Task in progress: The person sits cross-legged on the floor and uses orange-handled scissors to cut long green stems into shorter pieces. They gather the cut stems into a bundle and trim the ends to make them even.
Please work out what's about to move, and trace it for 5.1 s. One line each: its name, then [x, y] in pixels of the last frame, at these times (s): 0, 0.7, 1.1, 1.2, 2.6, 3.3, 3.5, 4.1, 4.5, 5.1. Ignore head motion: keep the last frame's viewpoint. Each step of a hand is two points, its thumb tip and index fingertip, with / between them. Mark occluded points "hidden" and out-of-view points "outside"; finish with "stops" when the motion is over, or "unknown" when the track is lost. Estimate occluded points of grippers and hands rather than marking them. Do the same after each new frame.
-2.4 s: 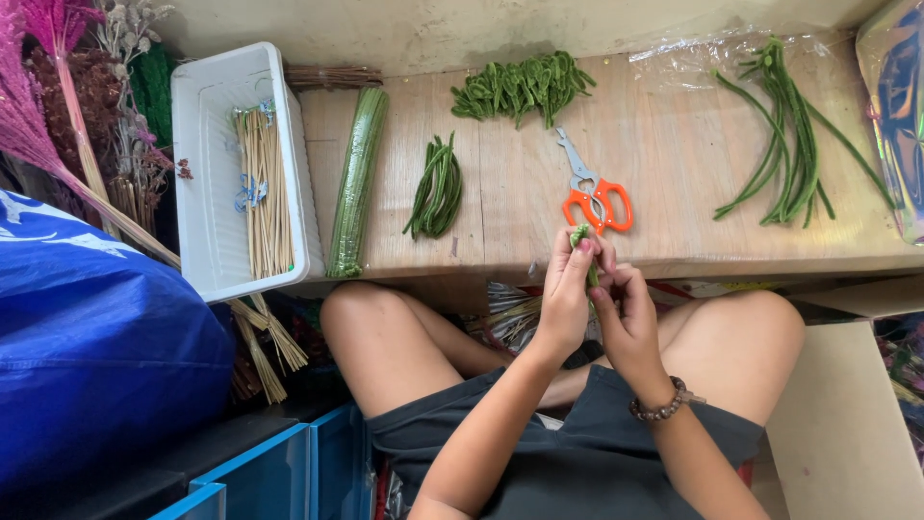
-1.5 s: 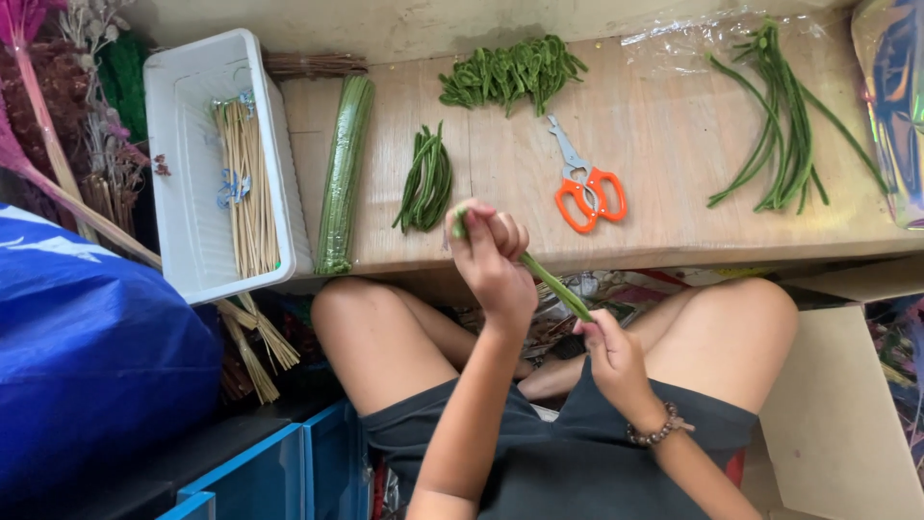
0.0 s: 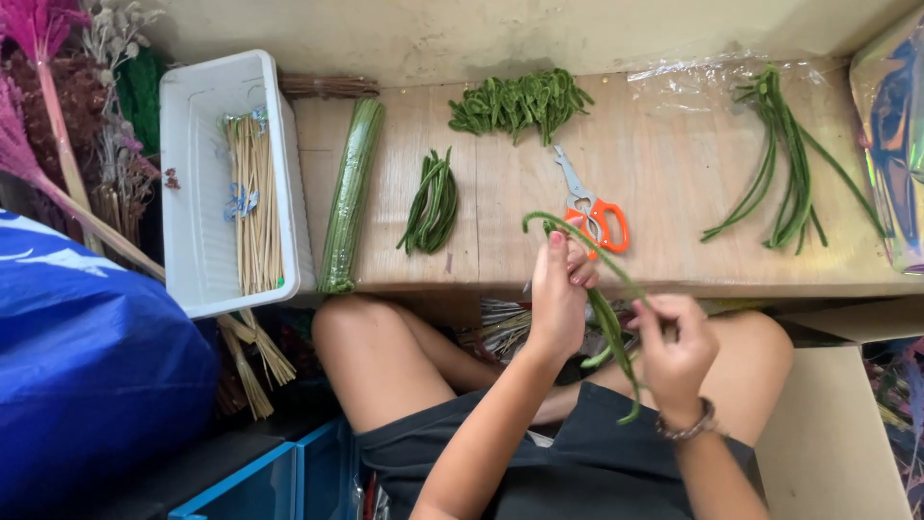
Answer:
small bunch of green stems: [601, 306] [582, 308] [579, 300] [579, 298] [583, 300] [527, 291] [512, 292] [554, 326] [594, 300] [601, 304]
left hand: [555, 234]/[578, 226] [564, 266]/[589, 281] [569, 257]/[599, 277] [572, 261]/[598, 276] [584, 268]/[598, 288] [465, 224]/[478, 236] [421, 224]/[433, 235] [560, 267]/[560, 269] [606, 302]/[601, 314] [594, 285]/[607, 287]
right hand: [642, 300]/[649, 306] [590, 362]/[593, 356] [575, 334]/[577, 317] [584, 312]/[576, 302] [595, 291]/[602, 288] [576, 343]/[563, 341] [594, 346]/[579, 345] [612, 334]/[612, 335] [607, 331]/[618, 324] [606, 323]/[608, 283]

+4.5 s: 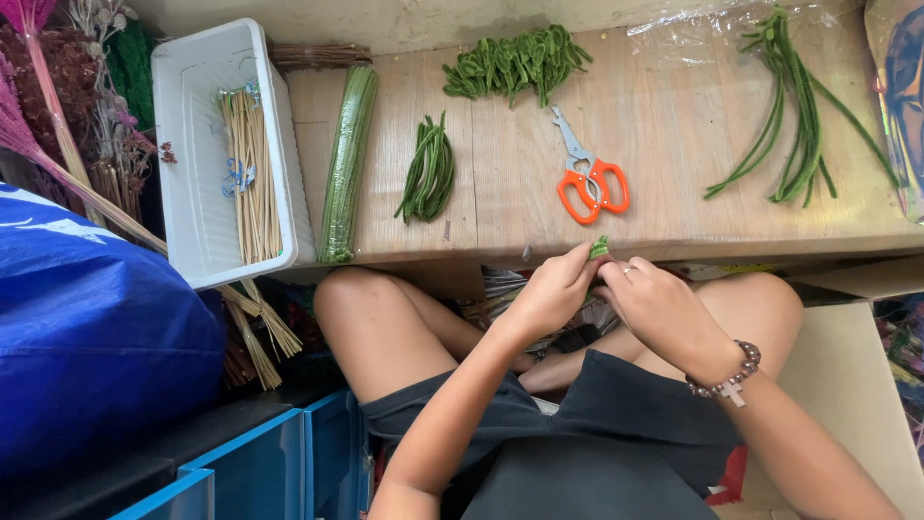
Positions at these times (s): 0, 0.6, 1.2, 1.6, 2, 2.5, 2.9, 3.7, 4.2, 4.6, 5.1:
orange-handled scissors: [583, 165] [583, 165] [583, 165] [583, 165] [583, 165] [583, 165] [583, 165] [583, 165] [579, 164] [632, 214] [609, 285]
small bunch of green stems: [592, 260] [598, 262] [603, 262] [608, 273] [580, 278] [594, 277] [570, 256] [531, 223] [529, 214] [519, 204] [546, 208]
left hand: [603, 260]/[598, 273] [591, 244]/[605, 247] [607, 267]/[610, 286] [600, 288]/[593, 294] [599, 289]/[591, 287] [592, 282]/[589, 287] [578, 289]/[575, 305] [548, 240]/[567, 238] [541, 249]/[550, 256] [531, 243]/[534, 253] [541, 244]/[535, 263]
right hand: [606, 292]/[616, 284] [602, 280]/[604, 239] [607, 271]/[610, 263] [612, 279]/[619, 238] [612, 287]/[606, 271] [601, 286]/[605, 275] [587, 290]/[585, 293] [567, 262]/[569, 263] [574, 203]/[609, 187] [610, 259]/[608, 237] [672, 299]/[590, 326]

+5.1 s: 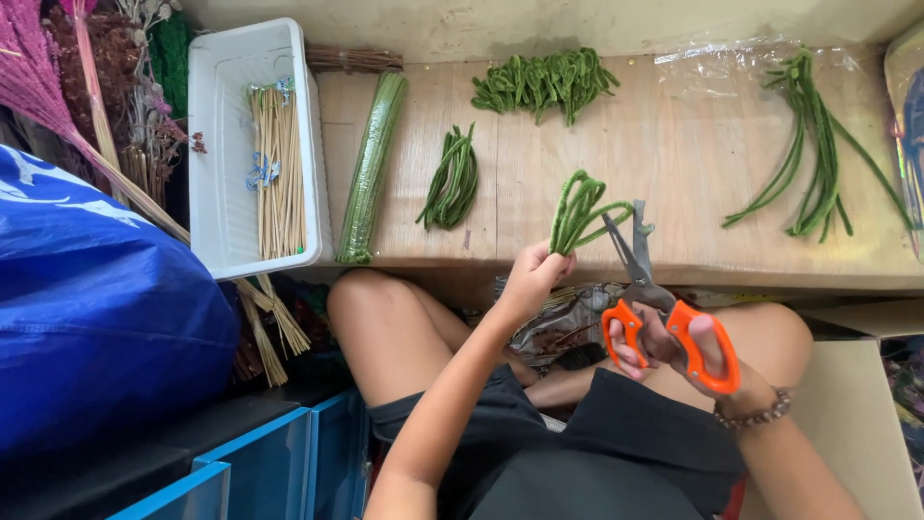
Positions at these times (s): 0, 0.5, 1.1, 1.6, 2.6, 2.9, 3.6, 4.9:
orange-handled scissors: [653, 299] [680, 283] [658, 283] [660, 277] [687, 268] [680, 273] [610, 193] [610, 191]
small bunch of green stems: [573, 221] [611, 240] [605, 235] [602, 253] [429, 154] [449, 176] hidden hidden
large bunch of long green stems: [816, 143] [816, 143] [816, 143] [816, 143] [816, 143] [816, 143] [816, 143] [660, 243]
left hand: [565, 256]/[559, 275] [579, 274]/[563, 283] [581, 267]/[568, 280] [574, 293]/[561, 298] [424, 200]/[417, 187] [446, 198]/[419, 177] [492, 238]/[482, 202] [647, 190]/[635, 172]
right hand: [707, 318]/[614, 340] [747, 300]/[635, 333] [689, 297]/[617, 313] [724, 291]/[626, 315] [667, 283]/[663, 293] [662, 286]/[657, 294] [603, 221]/[644, 204] [651, 241]/[643, 243]

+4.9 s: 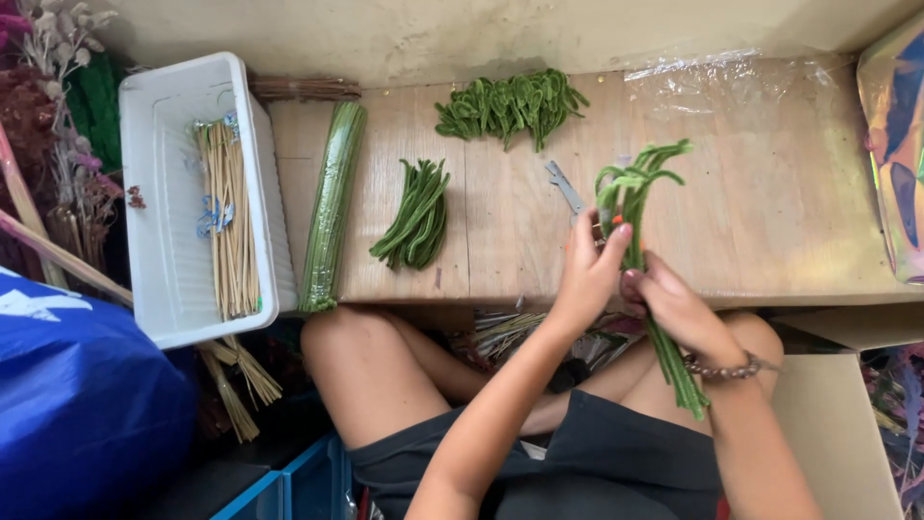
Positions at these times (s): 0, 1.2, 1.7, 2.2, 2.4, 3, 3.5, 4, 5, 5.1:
large bunch of long green stems: [640, 274] [635, 354] [636, 352] [607, 355] [587, 344] [555, 330] [546, 353] [562, 358] [596, 383] [590, 397]
left hand: [622, 229]/[610, 207] [498, 295]/[514, 298] [513, 345]/[526, 334] [579, 346]/[572, 307] [578, 281]/[591, 290] [520, 254]/[529, 264] [513, 253]/[517, 273] [502, 253]/[502, 301] [501, 274]/[506, 326] [544, 289]/[536, 340]
right hand: [630, 275]/[622, 275] [622, 348]/[618, 360] [630, 346]/[625, 358] [598, 342]/[596, 362] [582, 348]/[586, 370] [604, 409]/[606, 417] [600, 452]/[604, 441] [629, 440]/[628, 427] [688, 426]/[678, 413] [680, 429]/[672, 420]

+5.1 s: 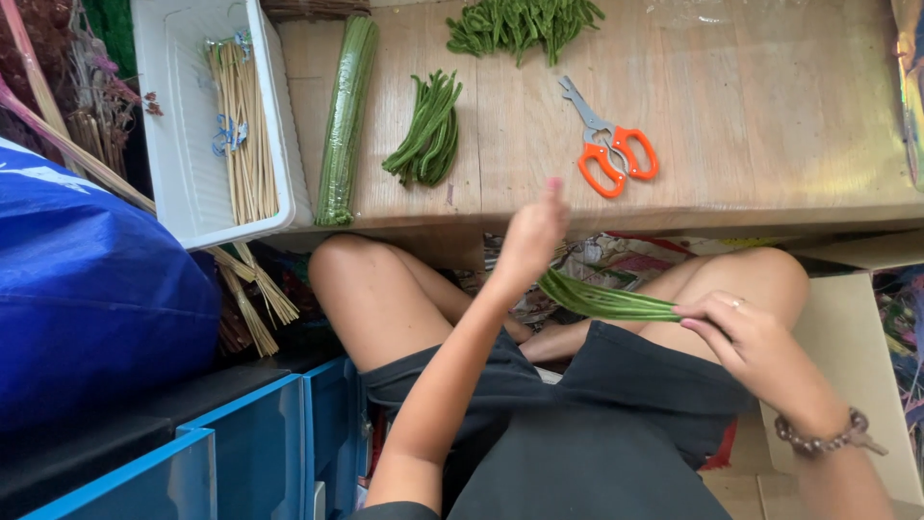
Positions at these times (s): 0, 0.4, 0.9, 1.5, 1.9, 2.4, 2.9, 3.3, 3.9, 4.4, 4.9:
orange-handled scissors: [602, 137] [602, 137] [602, 137] [602, 137] [602, 137] [602, 137] [602, 137] [602, 137] [602, 137] [620, 144] [609, 293]
large bunch of long green stems: [599, 300] [603, 320] [598, 308] [591, 332] [582, 335] [606, 301] [586, 283] [614, 293] [578, 240] [542, 211] [546, 193]
left hand: [555, 180]/[547, 235] [659, 214]/[644, 288] [637, 211]/[639, 274] [651, 221]/[650, 288] [650, 229]/[656, 297] [565, 197]/[594, 262] [552, 234]/[591, 265] [608, 302]/[604, 280] [570, 268]/[572, 281] [546, 237]/[550, 256] [554, 206]/[556, 245]
right hand: [687, 326]/[680, 321] [637, 305]/[656, 286] [636, 286]/[642, 258] [643, 276]/[643, 280] [637, 285]/[643, 283] [578, 311]/[589, 304] [614, 292]/[619, 303] [631, 295]/[648, 310] [592, 213]/[591, 198] [610, 183]/[641, 166] [675, 321]/[567, 327]

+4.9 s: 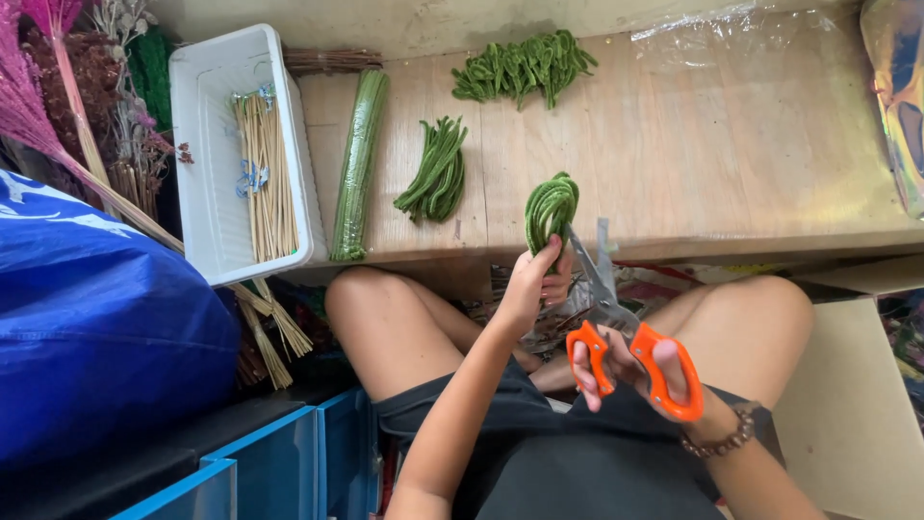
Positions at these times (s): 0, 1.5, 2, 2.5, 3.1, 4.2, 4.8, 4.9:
orange-handled scissors: [614, 318] [646, 307] [698, 302] [676, 164] [669, 146] stops
large bunch of long green stems: [550, 224] [603, 271] [587, 278] [495, 202] [550, 222] [596, 231] [590, 220] [586, 219]
left hand: [558, 236]/[562, 273] [589, 294]/[574, 295] [567, 284]/[554, 298] [511, 215]/[522, 224] [544, 236]/[575, 229] [587, 255]/[600, 257] [582, 269]/[568, 279] [579, 265]/[567, 273]
right hand: [678, 343]/[575, 351] [695, 326]/[609, 338] [700, 353]/[654, 339] [668, 183]/[707, 182] [538, 206]/[547, 209] [624, 124]/[623, 173] [576, 178]/[576, 150] [574, 184]/[578, 159]

